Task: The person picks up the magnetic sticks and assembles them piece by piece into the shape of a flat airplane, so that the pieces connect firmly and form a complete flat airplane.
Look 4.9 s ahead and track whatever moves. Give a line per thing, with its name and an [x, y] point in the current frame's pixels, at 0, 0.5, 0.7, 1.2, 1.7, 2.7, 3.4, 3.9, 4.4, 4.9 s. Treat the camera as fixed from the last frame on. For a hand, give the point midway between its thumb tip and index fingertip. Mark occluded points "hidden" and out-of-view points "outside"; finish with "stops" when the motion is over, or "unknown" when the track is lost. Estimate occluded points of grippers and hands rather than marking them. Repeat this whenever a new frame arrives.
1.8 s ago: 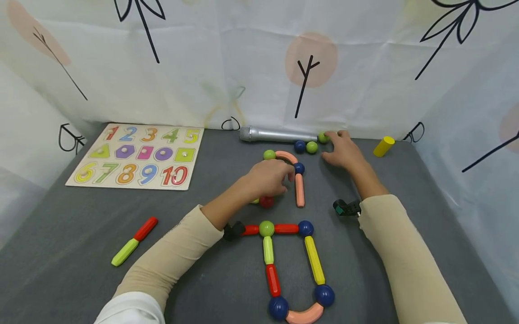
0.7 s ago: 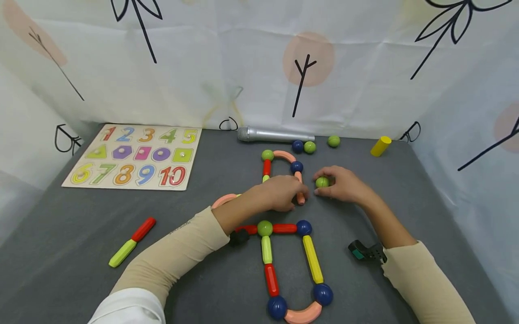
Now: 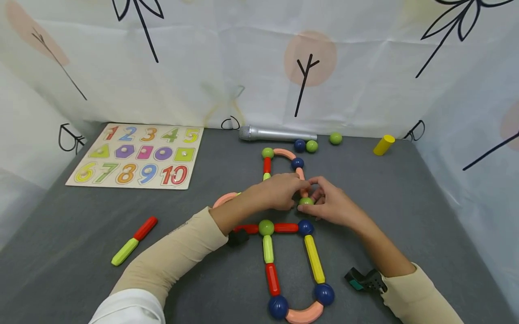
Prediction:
short lime green stick: [125, 251] [125, 251] [125, 251] [125, 251] [124, 242] [155, 211] [181, 182] [265, 196] [288, 202] [285, 204]
short red stick: [146, 229] [146, 229] [146, 229] [146, 229] [145, 224] [177, 211] stops
long lime green stick: hidden [152, 274] [152, 274] [152, 274] [151, 270] [157, 256] stops
left hand: [301, 198] [199, 187] [160, 223] [122, 292] [139, 249] [158, 213] [183, 187] [263, 200] [288, 206] [277, 204]
right hand: [303, 196] [302, 197] [303, 197] [304, 199] [305, 199] [305, 199] [305, 200] [303, 203] stops

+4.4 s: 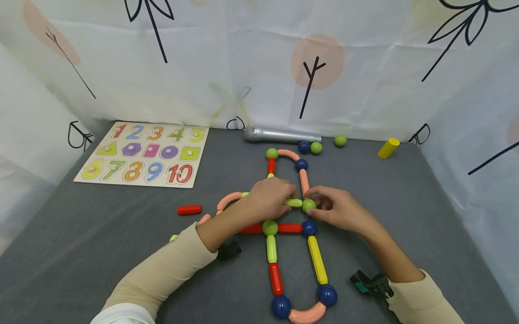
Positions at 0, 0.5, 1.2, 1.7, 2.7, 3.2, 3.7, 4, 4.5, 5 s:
left hand: [292, 207] [281, 205] [274, 206] [275, 203] [242, 201] [247, 204] [261, 196] [263, 189] [266, 178] [268, 155]
right hand: [306, 206] [305, 207] [302, 207] [302, 206] [303, 205] [303, 206] [303, 207] [303, 207] [303, 207] [291, 179]

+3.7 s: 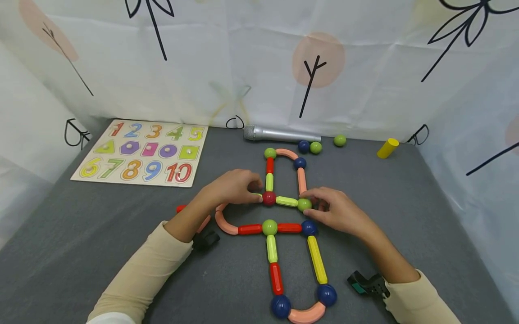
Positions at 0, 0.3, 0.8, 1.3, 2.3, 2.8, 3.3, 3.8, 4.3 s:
short red stick: [270, 166] [270, 166] [270, 166] [270, 166] [274, 156] [302, 162] [312, 162] [311, 164] [317, 164]
green magnetic ball: [270, 154] [270, 154] [270, 154] [270, 154] [269, 153] [269, 158] [274, 164] [273, 169] [274, 169]
left hand: [260, 196] [263, 189] [266, 178] [268, 154] [271, 156] [275, 163] [275, 169] stops
right hand: [303, 207] [303, 207] [303, 207] [291, 179] [271, 161] [294, 159] [302, 162] [301, 166] [306, 162]

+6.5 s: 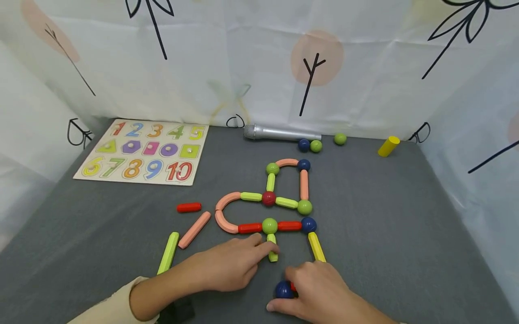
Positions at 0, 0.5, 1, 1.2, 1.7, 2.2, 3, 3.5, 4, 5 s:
short red stick: [294, 287] [289, 280] [284, 273] [282, 270] [293, 270] [313, 243] [329, 238] [327, 237] [325, 240] [328, 223]
blue magnetic ball: [284, 291] [273, 280] [264, 280] [260, 282] stops
left hand: [269, 264] [272, 262] [266, 269] [261, 271] [264, 275] [271, 254] [279, 246] [280, 246] [279, 247] [183, 210]
right hand: [278, 304] [268, 291] [263, 289] [270, 283] [280, 283] [306, 248] [320, 244] [317, 243] [317, 244] [311, 230]

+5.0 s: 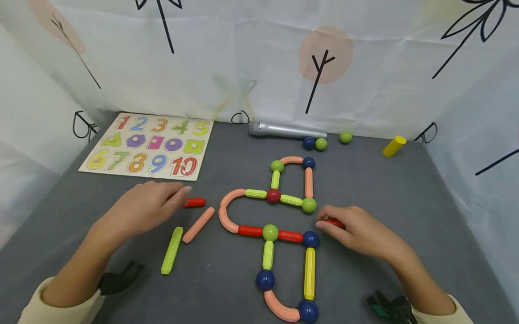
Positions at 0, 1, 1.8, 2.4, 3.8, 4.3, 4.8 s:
long lime green stick: [172, 250] [172, 250] [172, 238] [210, 204] [276, 206] [290, 211] [324, 215]
long pink stick: [199, 225] [199, 225] [192, 240] [250, 219] [331, 236] [332, 237] [336, 236]
short red stick: [333, 222] [213, 254] stops
left hand: [188, 205] [173, 235] [176, 239] [211, 206] [279, 210] [290, 214] [317, 216]
right hand: [315, 228] [200, 251] [196, 238] [251, 224] [329, 240] [329, 239] [324, 219]

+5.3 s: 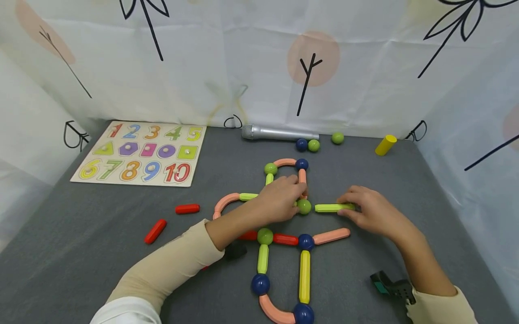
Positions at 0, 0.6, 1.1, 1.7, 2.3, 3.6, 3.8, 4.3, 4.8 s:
green magnetic ball: [313, 146] [313, 146] [313, 146] [313, 146] [313, 146] [321, 155] [324, 163] [357, 203] [355, 218]
short red stick: [155, 231] [155, 231] [155, 231] [155, 231] [167, 225] hidden hidden [167, 230] [167, 230]
left hand: [302, 205] [304, 208] [292, 203] [188, 197] [179, 223] [201, 213] [220, 210] [325, 214] [335, 218]
right hand: [336, 211] [331, 219] [330, 219] [336, 221] [340, 219] [316, 160] [318, 167] [351, 206] [349, 220]

